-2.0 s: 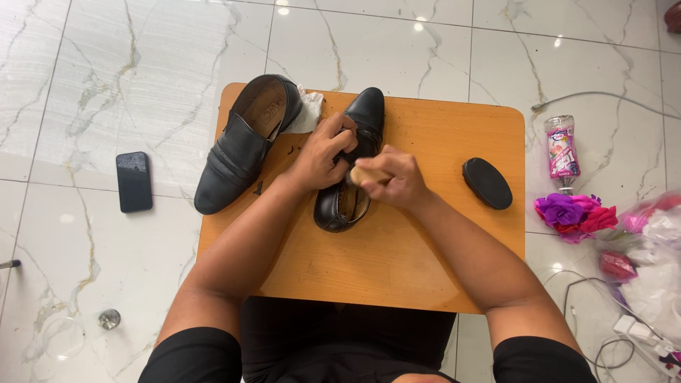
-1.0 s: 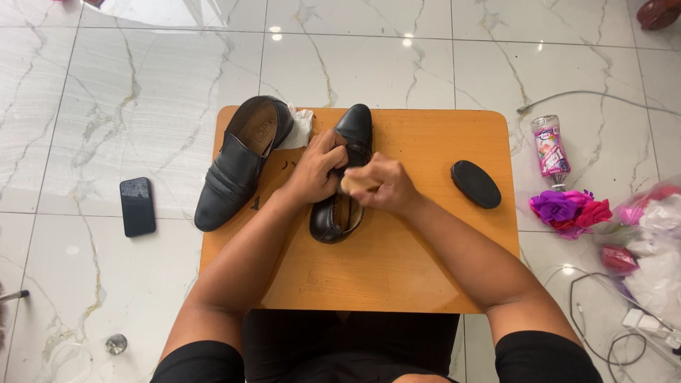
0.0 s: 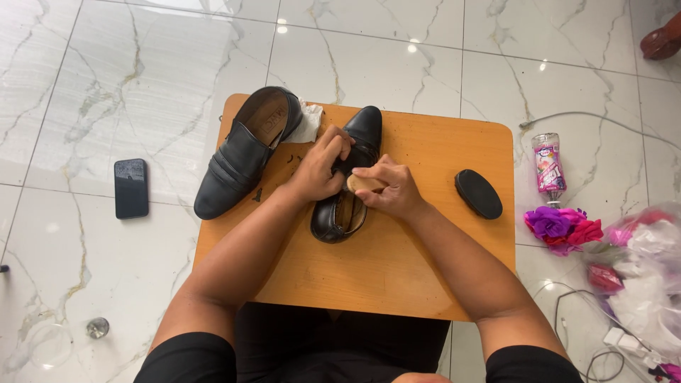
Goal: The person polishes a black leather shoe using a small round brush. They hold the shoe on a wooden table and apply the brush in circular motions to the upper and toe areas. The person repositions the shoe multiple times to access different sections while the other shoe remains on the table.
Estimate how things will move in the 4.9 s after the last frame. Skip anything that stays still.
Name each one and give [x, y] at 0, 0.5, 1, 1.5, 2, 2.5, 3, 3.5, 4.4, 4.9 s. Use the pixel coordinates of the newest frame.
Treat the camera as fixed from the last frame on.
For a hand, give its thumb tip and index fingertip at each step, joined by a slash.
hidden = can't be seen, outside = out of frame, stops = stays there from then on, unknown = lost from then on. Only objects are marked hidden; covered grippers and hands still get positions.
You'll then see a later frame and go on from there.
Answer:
small wooden shoe brush: [362, 184] [381, 139] [362, 169] [373, 144] [359, 154] [358, 161] [342, 184] [378, 146] [415, 147] [439, 147]
left hand: [335, 168]/[340, 162] [339, 165]/[346, 155] [339, 165]/[350, 154] [341, 165]/[349, 143] [341, 169]/[347, 142] [345, 166]/[350, 141] [355, 185]/[353, 144] [347, 164]/[352, 154] [343, 164]/[346, 166] [345, 178]/[350, 168]
right hand: [353, 194]/[354, 172] [374, 145]/[378, 132] [357, 181]/[360, 155] [371, 144]/[373, 134] [363, 158]/[360, 150] [360, 165]/[359, 156] [348, 185]/[346, 180] [389, 147]/[386, 138] unknown

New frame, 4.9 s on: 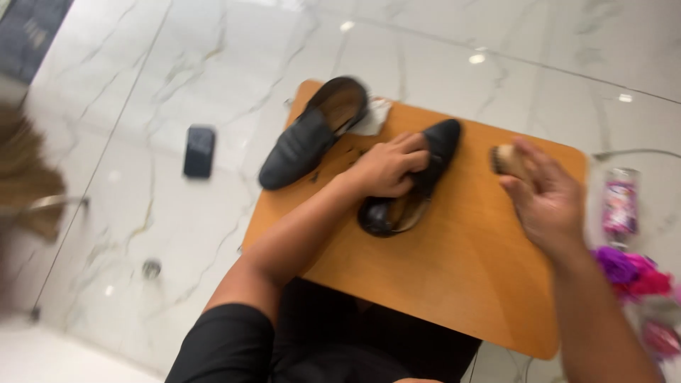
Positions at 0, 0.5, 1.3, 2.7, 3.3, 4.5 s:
small wooden shoe brush: [512, 163] [443, 141] [432, 154] [440, 154] [455, 139] [437, 142]
black leather loafer: [413, 181] [411, 166] [418, 162] stops
left hand: [406, 177]/[414, 167] [400, 163]/[401, 156] [408, 161]/[414, 142] [407, 166]/[428, 126] stops
right hand: [516, 173]/[527, 144] [447, 145]/[451, 129] [438, 155]/[438, 143] [454, 151]/[445, 149] [463, 143]/[449, 143] [438, 151]/[440, 137]

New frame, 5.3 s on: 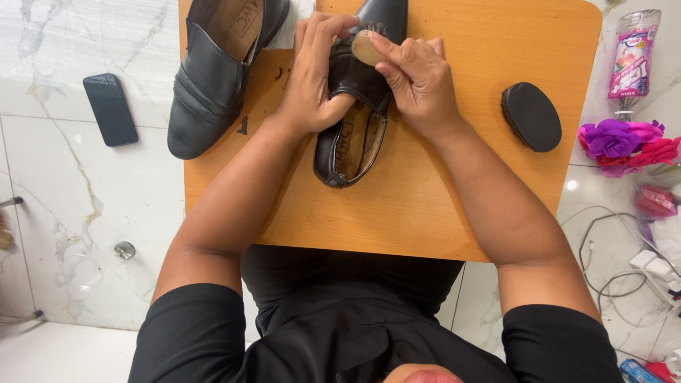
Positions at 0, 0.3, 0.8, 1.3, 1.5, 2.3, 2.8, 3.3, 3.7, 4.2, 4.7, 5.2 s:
small wooden shoe brush: [370, 48] [369, 48] [414, 16] [397, 27] [404, 35] [422, 13] [393, 32] [397, 28] [388, 40] [411, 18] [388, 30] [378, 83]
black leather loafer: [362, 88] [360, 89] [361, 89] [361, 89] [361, 87] [360, 86] [359, 87] [354, 85] [352, 91] [353, 89] [353, 92] [344, 94]
left hand: [348, 86]/[356, 24] [348, 86]/[356, 25] [351, 87]/[371, 52] [353, 86]/[365, 56] [353, 81]/[354, 50] [350, 92]/[370, 50] [351, 86]/[364, 55] [348, 91]/[365, 43] [348, 90]/[359, 43] [349, 92]/[360, 46] [350, 92]/[359, 41] [346, 92]/[353, 43]
right hand: [381, 60]/[373, 33] [382, 60]/[376, 32] [417, 24]/outside [398, 41]/[404, 14] [402, 41]/[411, 15] [412, 23]/[421, 2] [398, 48]/[405, 18] [399, 42]/[407, 15] [390, 58]/[395, 29] [404, 36]/[416, 3] [403, 45]/[398, 13] [399, 69]/[391, 67]

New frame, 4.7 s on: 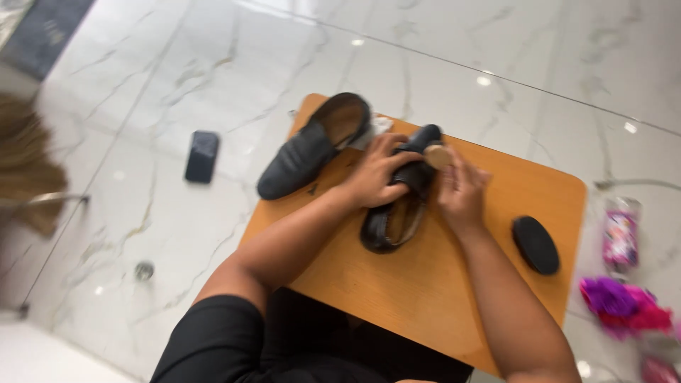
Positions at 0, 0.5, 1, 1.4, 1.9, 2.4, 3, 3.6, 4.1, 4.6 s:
small wooden shoe brush: [438, 159] [422, 189] [443, 167] [423, 188] [443, 167] [414, 194] [438, 191] [448, 185] [466, 176] [412, 193]
black leather loafer: [406, 189] [402, 188] [405, 188] [406, 188] [407, 189] [407, 188] [422, 193] [418, 195] [421, 192] [410, 184]
right hand: [446, 170]/[447, 151] [439, 185]/[434, 182] [451, 169]/[445, 172] [443, 178]/[436, 179] [451, 173]/[453, 190] [433, 187]/[436, 203] [458, 187]/[457, 196] [464, 186]/[459, 199] [467, 181]/[467, 197] [422, 185]/[434, 201]

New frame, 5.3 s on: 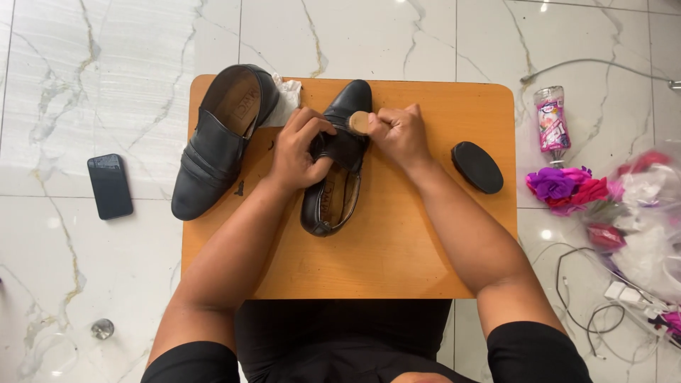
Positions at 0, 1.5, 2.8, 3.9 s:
small wooden shoe brush: [362, 123] [362, 129] [365, 125] [351, 160]
left hand: [325, 154]/[334, 136] [330, 168]/[349, 118] [331, 170]/[344, 108] [330, 159]/[337, 123]
right hand: [364, 127]/[382, 143] [364, 133]/[380, 146] [371, 129]/[384, 146] [361, 147]/[376, 159]

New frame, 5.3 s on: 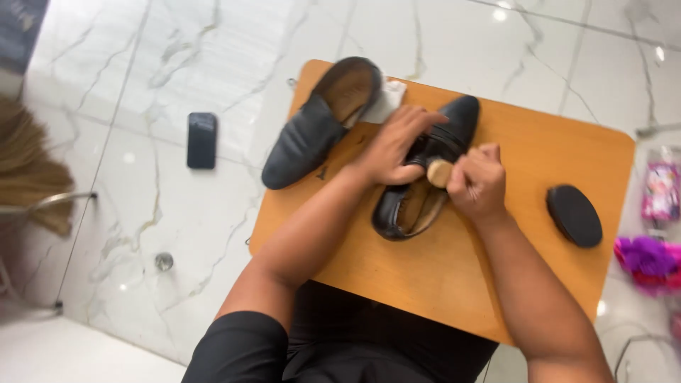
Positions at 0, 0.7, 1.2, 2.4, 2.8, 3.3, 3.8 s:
small wooden shoe brush: [441, 173] [470, 137] [443, 173] [444, 167] [494, 152] [478, 178] [490, 152]
black leather loafer: [427, 167] [432, 170] [441, 164] [448, 171] stops
left hand: [431, 175]/[446, 116] [429, 178]/[453, 113] [437, 171]/[455, 123] [447, 172]/[462, 127] [444, 170]/[464, 131] stops
right hand: [460, 156]/[468, 174] [468, 141]/[483, 163] [459, 162]/[468, 181] [458, 161]/[467, 175] [495, 159]/[496, 169] [496, 178]/[486, 187] [498, 156]/[500, 171]

